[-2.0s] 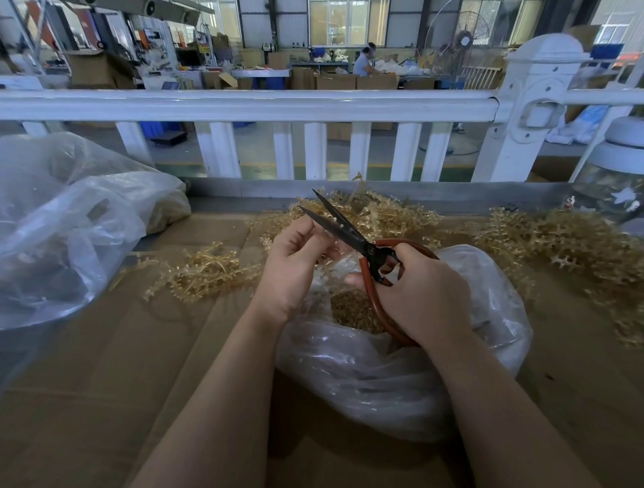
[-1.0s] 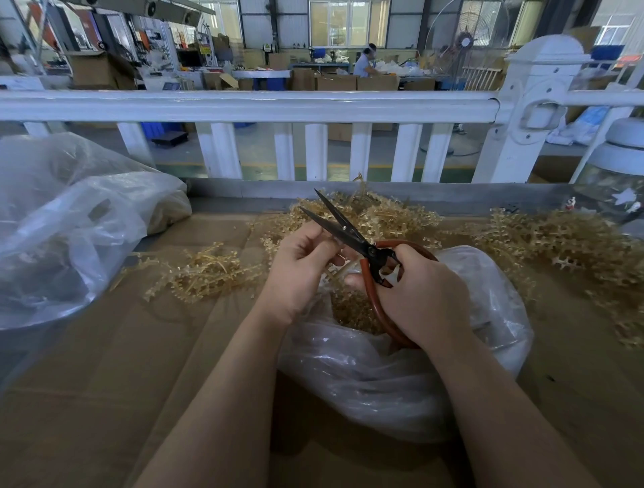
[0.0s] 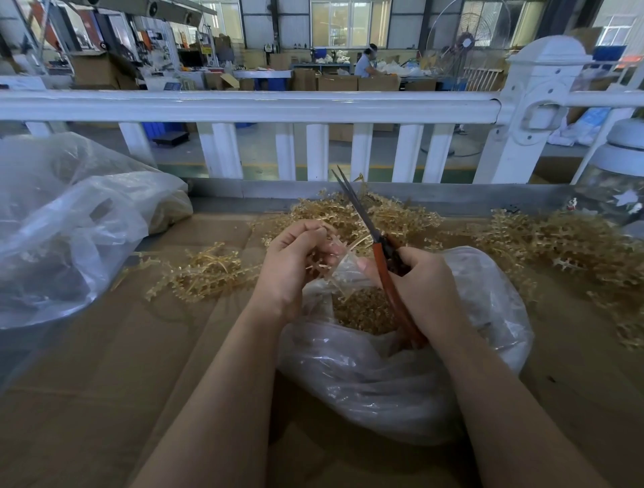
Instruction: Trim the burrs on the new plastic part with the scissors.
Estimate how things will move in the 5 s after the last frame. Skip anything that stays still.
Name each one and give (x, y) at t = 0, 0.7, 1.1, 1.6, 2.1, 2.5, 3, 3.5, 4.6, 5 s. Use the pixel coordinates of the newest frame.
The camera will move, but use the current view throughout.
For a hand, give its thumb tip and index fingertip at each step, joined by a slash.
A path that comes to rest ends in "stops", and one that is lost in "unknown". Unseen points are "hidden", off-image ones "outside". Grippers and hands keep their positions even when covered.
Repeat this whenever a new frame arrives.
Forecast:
black scissors with red handles: (380, 241) (423, 222) (417, 220) (412, 224) (415, 225) (415, 224) (381, 238) (385, 234) (386, 234) (384, 246)
gold plastic leaf sprig: (344, 254) (368, 228) (360, 220) (359, 224) (360, 227) (357, 224) (342, 227) (344, 228) (343, 225) (318, 210)
left hand: (323, 235)/(334, 236) (373, 265)/(371, 270) (355, 254)/(365, 247) (355, 260)/(358, 249) (349, 253)/(330, 244) (342, 246)/(345, 237) (365, 259)/(366, 254) (360, 252)/(362, 256) (359, 246)/(363, 254) (327, 227)/(335, 240)
right hand: (359, 256)/(377, 279) (391, 241)/(392, 260) (384, 234)/(385, 256) (379, 237)/(381, 256) (388, 239)/(390, 259) (386, 235)/(391, 263) (356, 255)/(363, 269) (361, 257)/(364, 269) (367, 250)/(374, 264) (360, 261)/(391, 262)

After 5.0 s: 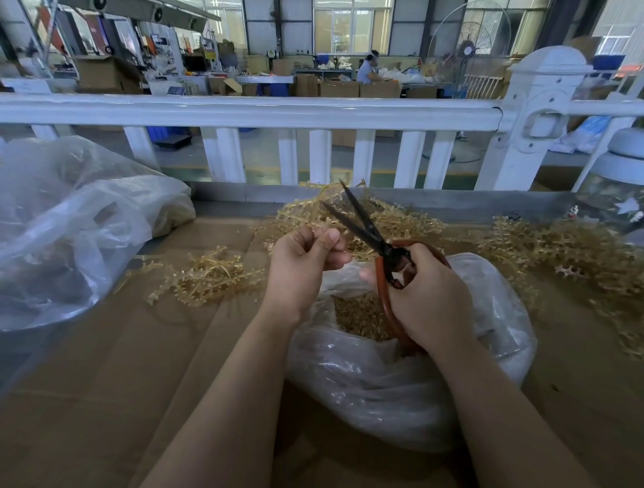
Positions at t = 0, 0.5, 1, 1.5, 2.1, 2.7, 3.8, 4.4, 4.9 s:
black scissors with red handles: (387, 252) (377, 262) stops
gold plastic leaf sprig: (322, 214) (320, 217) (317, 216) (318, 213) (321, 216) (326, 215) (331, 220) (331, 224) (329, 226)
left hand: (331, 232)/(339, 245) (329, 233)/(340, 236) (327, 233)/(338, 238) (323, 233)/(335, 237) (322, 237)/(333, 239) (327, 244)/(337, 244) (330, 247)/(338, 252) (331, 251)/(340, 250) (330, 253)/(339, 257)
right hand: (363, 266)/(394, 267) (354, 275)/(393, 280) (354, 278)/(383, 277) (351, 277)/(382, 278) (350, 277)/(385, 283) (353, 275)/(391, 281) (355, 275)/(390, 286) (354, 279)/(385, 278) (351, 281)/(383, 284)

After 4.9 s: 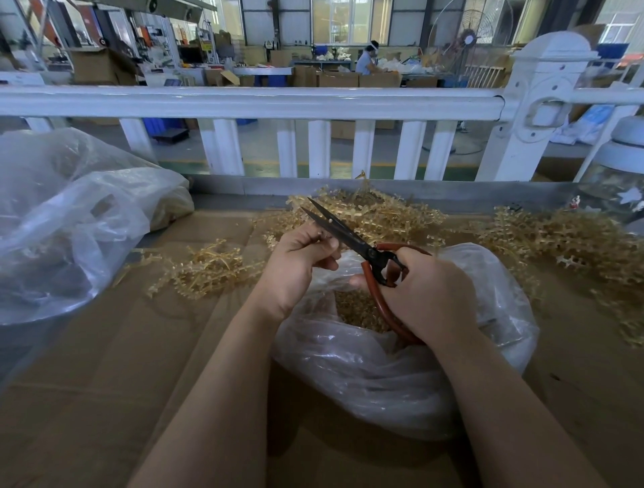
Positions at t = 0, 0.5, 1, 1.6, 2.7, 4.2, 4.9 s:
black scissors with red handles: (374, 257) (374, 255) (378, 244) (389, 231) (379, 246) stops
gold plastic leaf sprig: (328, 217) (330, 219) (345, 230) (351, 235) (352, 221) stops
left hand: (330, 245)/(339, 249) (331, 243)/(338, 247) (349, 251)/(355, 257) (359, 236)/(355, 254) (343, 230)/(339, 239) (338, 230)/(340, 229) (340, 226)/(338, 227)
right hand: (351, 272)/(383, 275) (348, 270)/(394, 284) (357, 258)/(379, 278) (373, 247)/(378, 265) (353, 266)/(383, 260) (353, 268)/(390, 268) (353, 264)/(391, 267)

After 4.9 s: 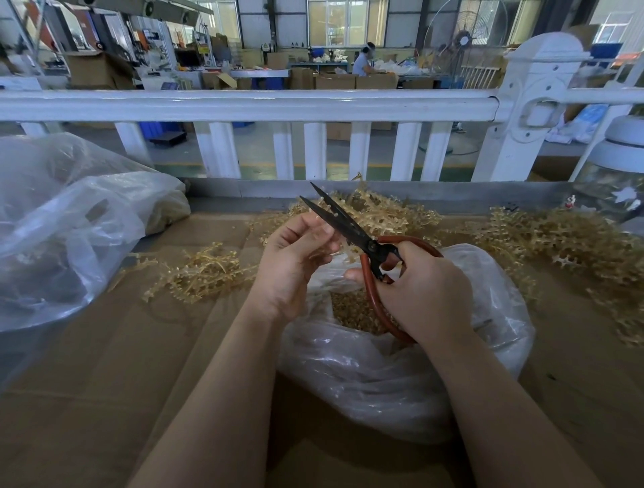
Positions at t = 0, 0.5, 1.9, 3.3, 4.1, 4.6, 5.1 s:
gold plastic leaf sprig: (346, 221) (345, 223) (348, 223) (355, 222) (356, 222) (359, 224) (360, 233)
left hand: (334, 229)/(333, 229) (329, 233)/(335, 234) (323, 224)/(334, 223) (335, 234)/(345, 228) (332, 235)/(341, 230) (331, 231)/(336, 231) (337, 250)/(339, 238)
right hand: (348, 267)/(387, 269) (347, 267)/(388, 272) (351, 270)/(385, 278) (347, 275)/(385, 272) (349, 272)/(385, 276) (346, 268)/(378, 274) (366, 255)/(377, 275)

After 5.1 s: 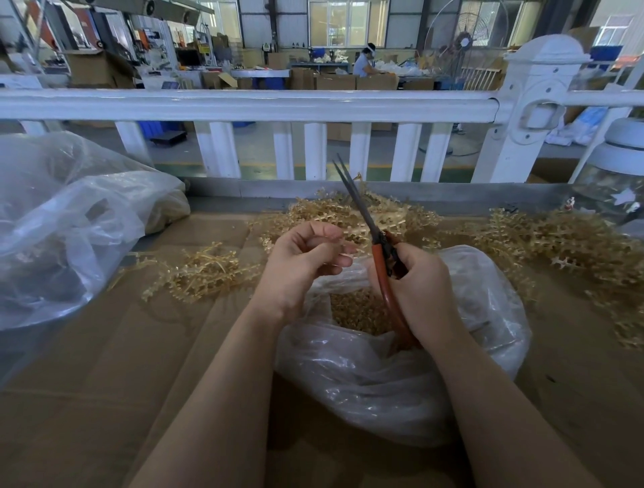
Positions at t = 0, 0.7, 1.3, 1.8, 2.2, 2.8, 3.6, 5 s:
black scissors with red handles: (378, 238) (382, 237) (385, 242) (376, 245) (370, 254) (371, 254) (368, 254) (383, 233)
gold plastic leaf sprig: (359, 233) (355, 248) (287, 212) (307, 218) (315, 219) (316, 218) (317, 217) (328, 225)
left hand: (337, 250)/(339, 238) (358, 274)/(366, 276) (303, 215)/(313, 214) (325, 231)/(326, 225) (332, 236)/(339, 236) (331, 237)/(337, 235) (332, 237)/(336, 234) (356, 247)/(355, 242)
right hand: (366, 256)/(377, 276) (366, 253)/(377, 269) (352, 259)/(390, 255) (350, 266)/(384, 260) (346, 273)/(386, 266) (345, 276)/(386, 265) (345, 275)/(388, 276) (364, 251)/(376, 268)

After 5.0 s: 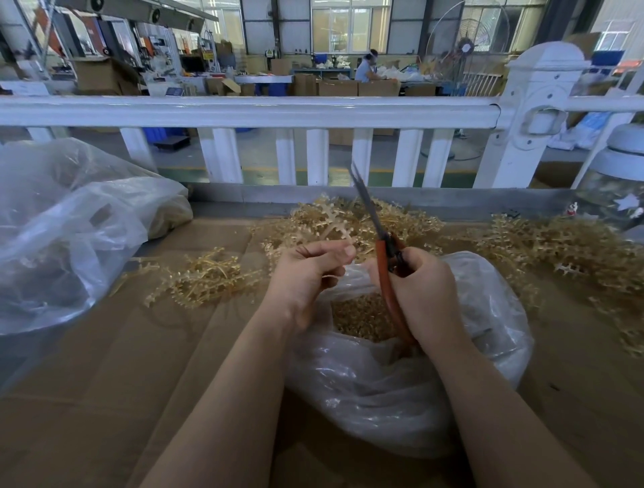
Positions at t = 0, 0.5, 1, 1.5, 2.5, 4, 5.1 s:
black scissors with red handles: (384, 239) (388, 236) (392, 234) (388, 236) (367, 263) stops
gold plastic leaf sprig: (330, 231) (348, 234) (350, 240) (344, 248) (326, 248) stops
left hand: (358, 253)/(357, 249) (370, 264)/(370, 256) (340, 233)/(330, 272) (365, 244)/(359, 239) (328, 238)/(321, 250) (316, 232)/(321, 243) (321, 233)/(330, 236)
right hand: (366, 257)/(378, 274) (363, 254)/(367, 269) (371, 260)/(373, 271) (368, 262)/(369, 272) (339, 286)/(366, 267) (341, 287)/(371, 281) (342, 282)/(374, 279)

